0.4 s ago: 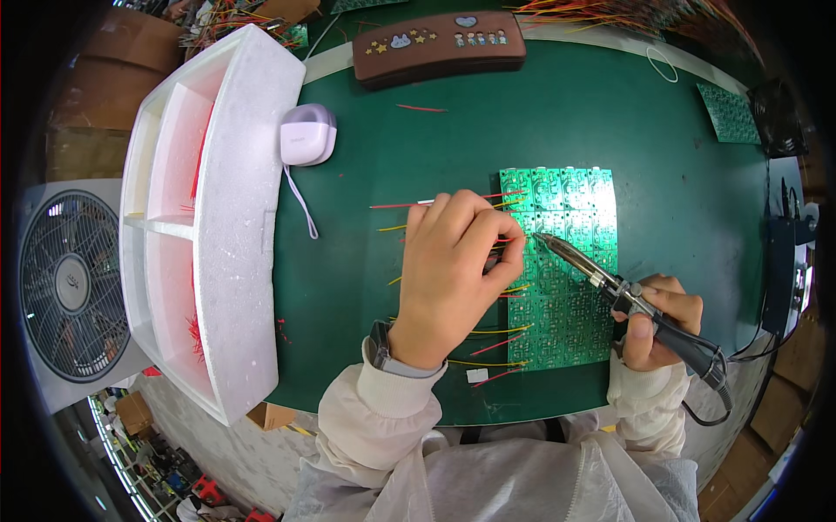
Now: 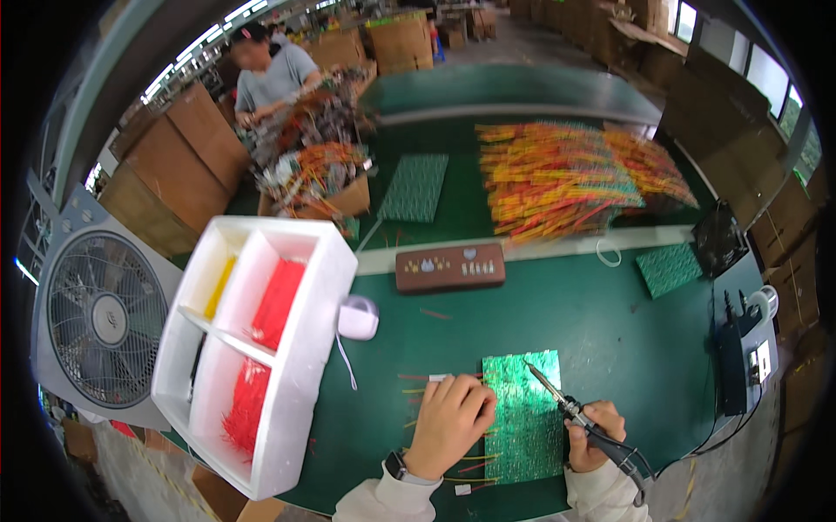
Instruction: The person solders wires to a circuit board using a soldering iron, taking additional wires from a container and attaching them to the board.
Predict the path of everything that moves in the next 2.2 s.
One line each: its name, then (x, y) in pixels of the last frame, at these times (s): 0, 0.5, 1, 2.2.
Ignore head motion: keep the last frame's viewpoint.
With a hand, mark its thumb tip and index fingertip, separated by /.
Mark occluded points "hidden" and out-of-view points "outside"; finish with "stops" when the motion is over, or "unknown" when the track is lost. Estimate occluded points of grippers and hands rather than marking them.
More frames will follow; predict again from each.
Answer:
soldering iron with dark handle: (579, 416) (585, 399) (594, 384) (599, 383)
left hand: (488, 404)/(488, 401) (492, 394)/(489, 391) (375, 330)/(369, 317) (285, 255)/(284, 258)
right hand: (567, 431)/(591, 412) (575, 405)/(594, 394) (582, 385)/(596, 376) (584, 389)/(602, 376)

